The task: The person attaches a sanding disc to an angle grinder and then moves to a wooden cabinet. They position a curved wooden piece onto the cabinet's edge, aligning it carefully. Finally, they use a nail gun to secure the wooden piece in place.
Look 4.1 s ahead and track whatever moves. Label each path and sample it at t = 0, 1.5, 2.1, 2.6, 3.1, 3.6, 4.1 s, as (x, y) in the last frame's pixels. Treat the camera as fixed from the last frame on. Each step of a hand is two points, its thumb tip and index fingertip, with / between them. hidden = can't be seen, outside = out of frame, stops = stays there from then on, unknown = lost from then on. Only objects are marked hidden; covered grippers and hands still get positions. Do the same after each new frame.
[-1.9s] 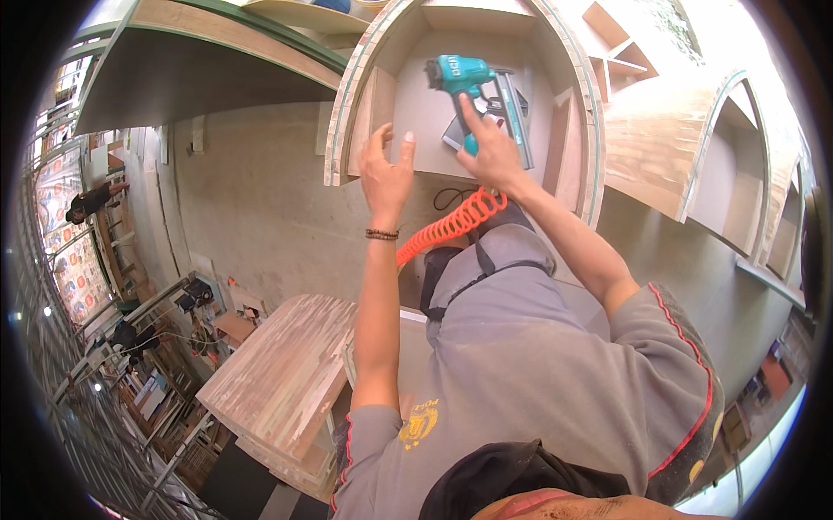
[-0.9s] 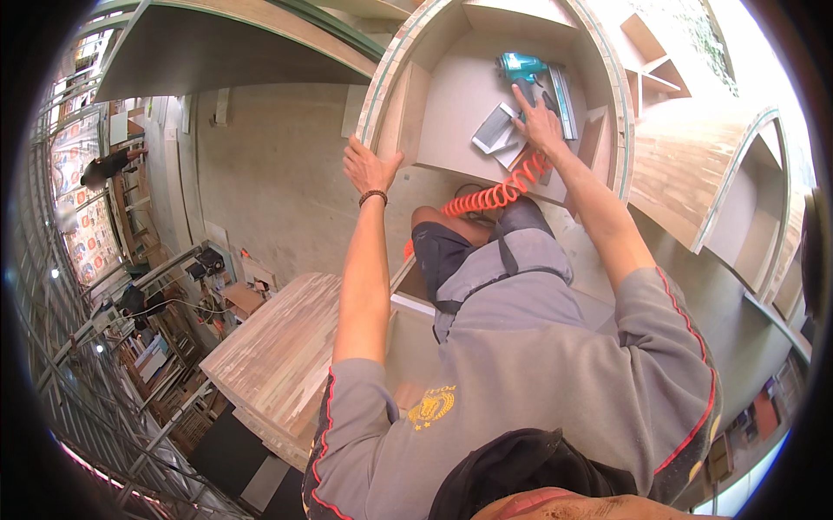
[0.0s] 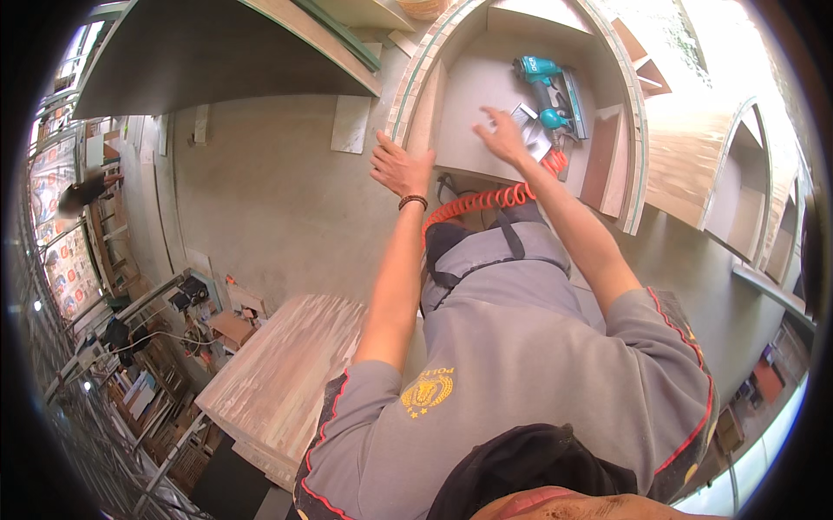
small light plywood panel: (427, 114) (422, 126) (421, 133) (421, 129) (418, 130) (424, 124) (434, 107)
left hand: (428, 154)/(377, 135) (437, 95)/(407, 50) (440, 82)/(410, 42) (437, 81)/(411, 44) (439, 85)/(407, 55) (435, 84)/(406, 62) (429, 85)/(401, 68)
right hand: (472, 127)/(479, 105) (408, 147)/(438, 123) (404, 153)/(437, 125) (403, 152)/(437, 123) (401, 154)/(437, 124) (402, 157)/(437, 125) (399, 165)/(432, 132)

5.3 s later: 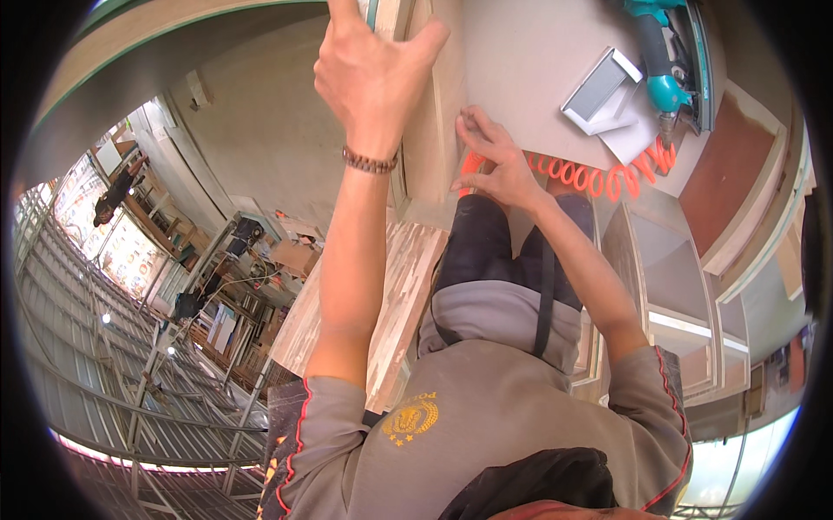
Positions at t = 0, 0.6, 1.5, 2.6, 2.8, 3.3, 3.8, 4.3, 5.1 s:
small light plywood panel: (435, 123) (433, 119) (449, 92) (456, 66) (454, 69) (450, 69) (445, 66) (445, 69) (448, 75)
left hand: (438, 24)/outside (429, 13)/outside (449, 12)/outside (448, 117)/(393, 48) (450, 120)/(393, 55) (447, 123)/(385, 53) stops
right hand: (453, 187)/(454, 124) (454, 157)/(451, 114) (483, 135)/(472, 81) (465, 117)/(475, 71) (465, 116)/(475, 76) (465, 117)/(481, 74) (457, 131)/(474, 75) (455, 134)/(477, 81) (454, 136)/(475, 82)

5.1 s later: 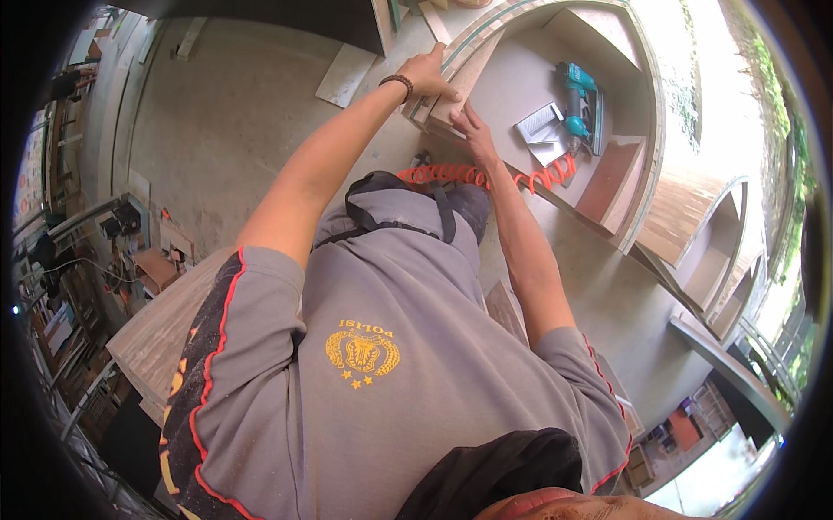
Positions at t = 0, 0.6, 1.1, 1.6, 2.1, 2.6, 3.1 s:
left hand: (455, 99)/(439, 51) (454, 101)/(435, 51) (452, 101)/(431, 48) (452, 100)/(434, 49) (462, 86)/(436, 42) (492, 40)/(481, 2) (492, 39)/(482, 8)
right hand: (453, 112)/(464, 102) (452, 114)/(463, 104) (449, 116)/(461, 104) (447, 116)/(462, 103) (442, 118)/(456, 105) (436, 125)/(456, 106) (425, 140)/(453, 110)

